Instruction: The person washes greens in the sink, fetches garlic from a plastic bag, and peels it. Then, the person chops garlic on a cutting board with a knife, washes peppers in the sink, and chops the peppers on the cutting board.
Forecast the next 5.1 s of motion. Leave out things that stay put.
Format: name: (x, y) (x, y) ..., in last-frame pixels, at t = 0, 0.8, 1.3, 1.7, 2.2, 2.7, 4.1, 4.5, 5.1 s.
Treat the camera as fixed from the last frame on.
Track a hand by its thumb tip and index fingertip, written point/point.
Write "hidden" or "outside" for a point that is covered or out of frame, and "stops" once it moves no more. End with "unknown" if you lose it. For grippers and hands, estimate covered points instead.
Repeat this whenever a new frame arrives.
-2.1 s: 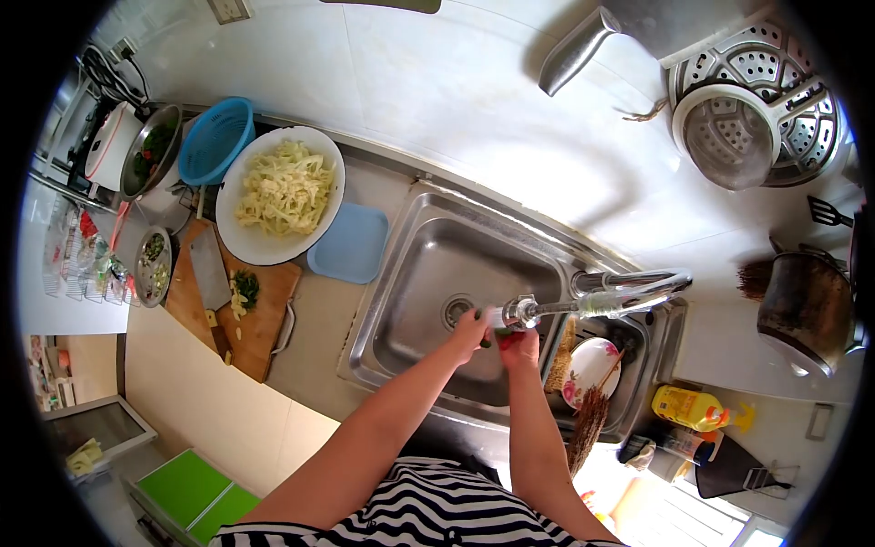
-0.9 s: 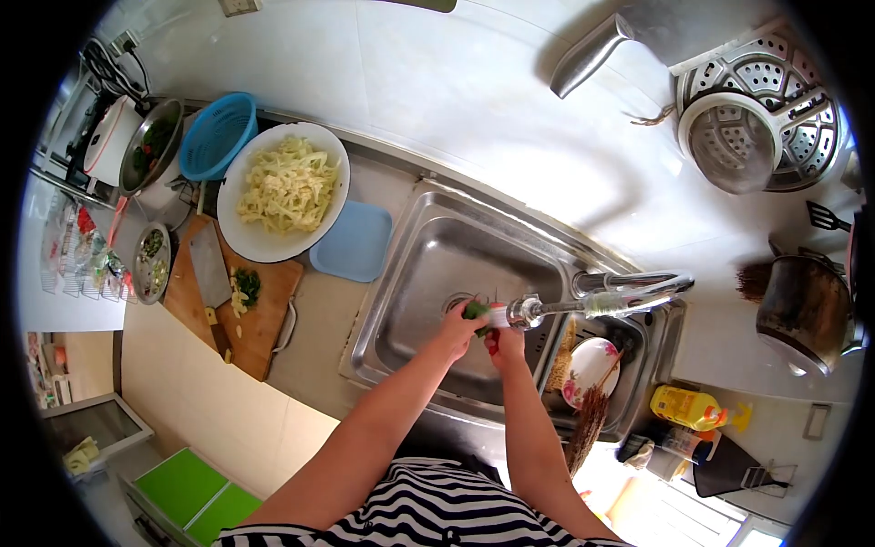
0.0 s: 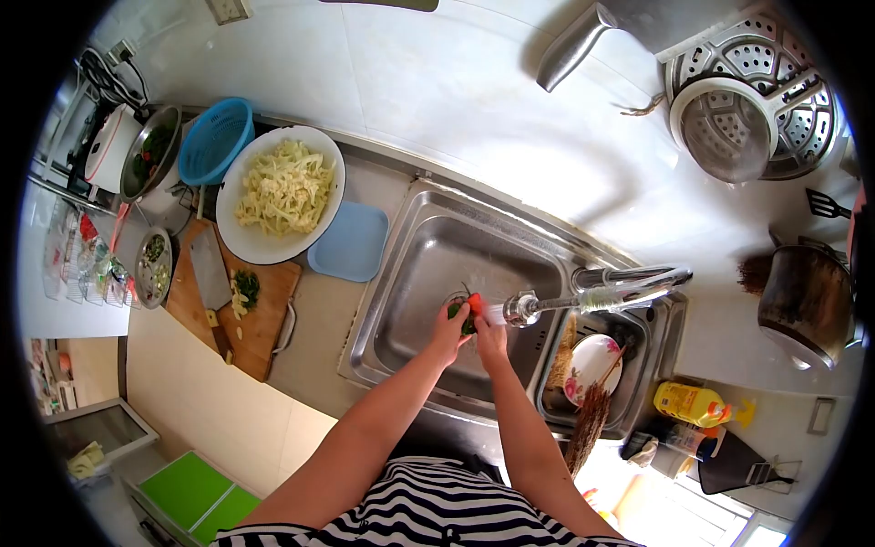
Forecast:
red chili pepper: (474, 304) (473, 327) (470, 338) (472, 348) (459, 353) (452, 356) (442, 342) (453, 344) (439, 377)
curved green pepper: (465, 321) (459, 320) (456, 330) (467, 337) (451, 342) (451, 348) (439, 329) (439, 333) (445, 341)
short green pepper: (455, 312) (456, 320) (455, 331) (464, 338) (447, 345) (448, 348) (437, 326) (437, 331) (442, 340)
left hand: (470, 307)/(463, 304) (474, 335)/(456, 303) (469, 344)/(456, 313) (470, 349)/(470, 319) (457, 360)/(459, 327) (451, 364)/(458, 335) (451, 352)/(443, 348) (455, 350)/(440, 318) (459, 359)/(451, 326)
right hand: (477, 319)/(477, 312) (607, 313)/(619, 291) (615, 314)/(633, 295) (488, 345)/(489, 337) (474, 345)/(477, 344) (471, 334)/(467, 336) (469, 323)/(461, 328) (460, 328)/(458, 329) (470, 335)/(465, 337)

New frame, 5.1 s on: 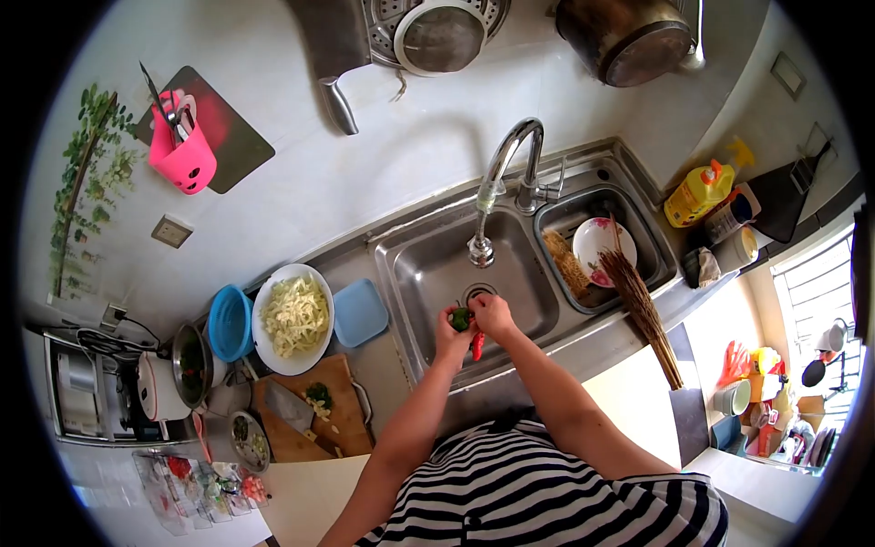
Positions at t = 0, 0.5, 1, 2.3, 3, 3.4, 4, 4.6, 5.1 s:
red chili pepper: (479, 346) (480, 356) (483, 350) (465, 334) (472, 346) (466, 354) (474, 365) (481, 328) (473, 332)
left hand: (479, 321)/(457, 307) (476, 322)/(462, 319) (478, 322)/(479, 326) (468, 318)/(453, 298) (476, 317)/(471, 311) (465, 331)/(464, 332) (469, 327)/(471, 325) (476, 317)/(471, 306) (464, 295)/(472, 296)
right hand: (471, 301)/(472, 305) (475, 308)/(478, 314) (480, 304)/(480, 306) (457, 295)/(460, 294) (474, 292)/(478, 293) (484, 305)/(485, 298) (463, 319)/(468, 319) (482, 294)/(483, 297) (475, 284)/(475, 287)

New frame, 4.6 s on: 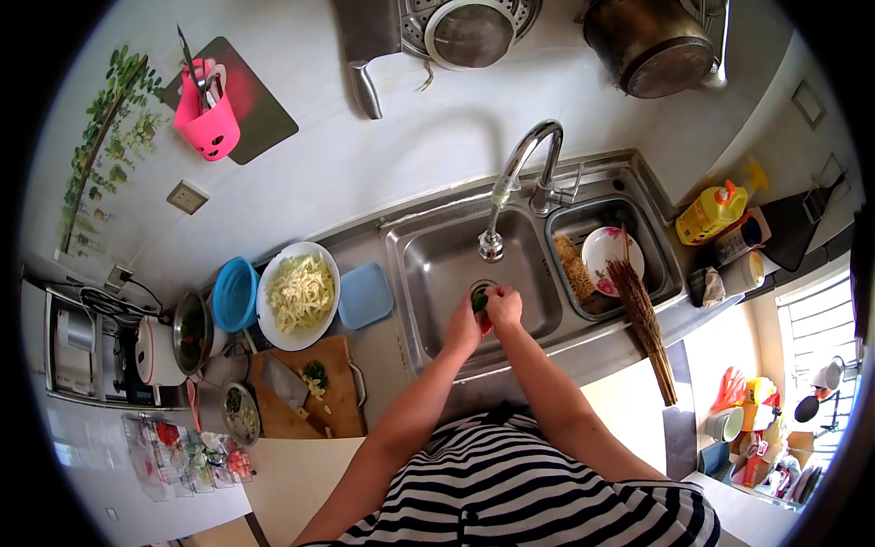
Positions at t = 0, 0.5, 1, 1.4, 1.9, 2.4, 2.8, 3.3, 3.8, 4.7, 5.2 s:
red chili pepper: (484, 323) (476, 326) (479, 329) (481, 333) (472, 343) (455, 369) (390, 415) (301, 465) (268, 438) (271, 400) (272, 401)
curved green pepper: (479, 302) (468, 296) (475, 291) (459, 293) (453, 316) (440, 322) (361, 378) (271, 443) (245, 414) (251, 379) (255, 383)
short green pepper: hidden hidden hidden (456, 298) (450, 319) (438, 327) (360, 383) (273, 448) (246, 419) (250, 381) (254, 385)
cleaver with wooden handle: (286, 386) (286, 386) (286, 386) (286, 386) (286, 386) (286, 386) (286, 386) (286, 386) (282, 381) (281, 403) (264, 407)
left hand: (480, 311)/(476, 300) (470, 288)/(478, 290) (470, 288)/(479, 294) (474, 283)/(470, 283) (465, 305)/(467, 313) (456, 319)/(440, 316) (370, 371)/(365, 368) (272, 438)/(273, 437) (245, 410)/(245, 409) (253, 377)/(252, 370) (262, 406)/(260, 398)
right hand: (488, 289)/(489, 292) (482, 278)/(482, 281) (485, 278)/(484, 281) (482, 281)/(484, 284) (471, 260)/(473, 259) (492, 326)/(493, 320) (435, 348)/(434, 344) (307, 436)/(304, 424) (310, 415)/(308, 403) (290, 437)/(304, 429) (273, 440)/(288, 436)

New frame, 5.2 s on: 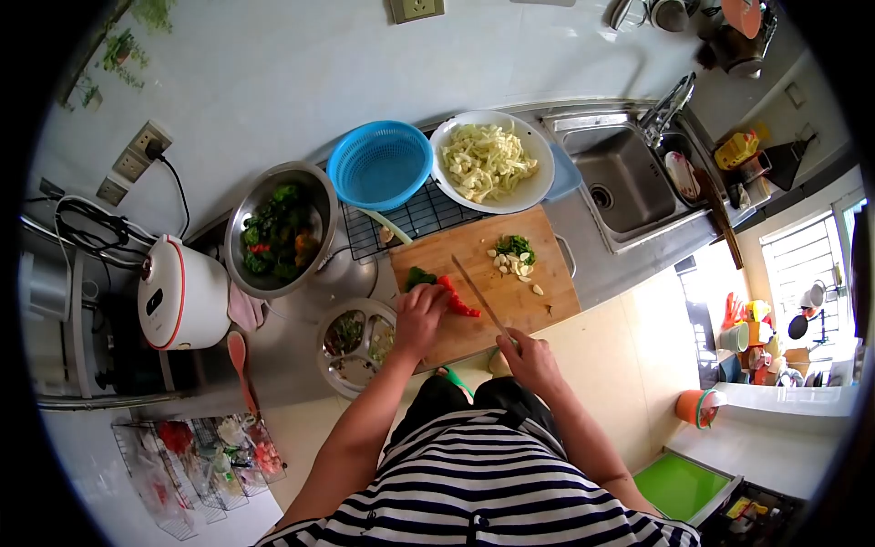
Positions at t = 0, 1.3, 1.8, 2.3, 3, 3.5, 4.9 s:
red chili pepper: (457, 299) (487, 309) (480, 299) (485, 303) (489, 299) stops
left hand: (443, 310)/(448, 294) (470, 314)/(479, 303) (470, 316)/(479, 309) (463, 316)/(471, 311) (470, 317)/(476, 306) (462, 307)/(466, 300) (456, 312)/(464, 302)

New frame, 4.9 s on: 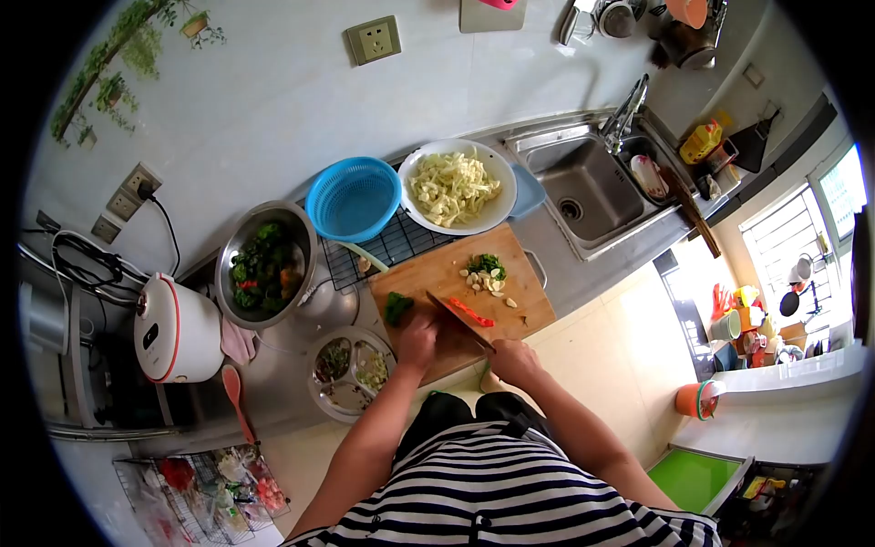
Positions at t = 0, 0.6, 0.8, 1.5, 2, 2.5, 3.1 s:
curved green pepper: (398, 306) (398, 306) (398, 306) (401, 301) (433, 325) (435, 319) (434, 329)
left hand: (435, 331)/(441, 321) (441, 327)/(444, 319) (430, 330)/(432, 322) (405, 321)/(400, 303) (431, 340)/(422, 325) (430, 335)/(432, 328) (429, 344)/(430, 335)
right hand: (490, 351)/(494, 355) (492, 343)/(499, 350) (479, 346)/(487, 351) (471, 343)/(478, 348) (479, 353)/(484, 359) (474, 359)/(475, 352) (487, 367)/(488, 356)

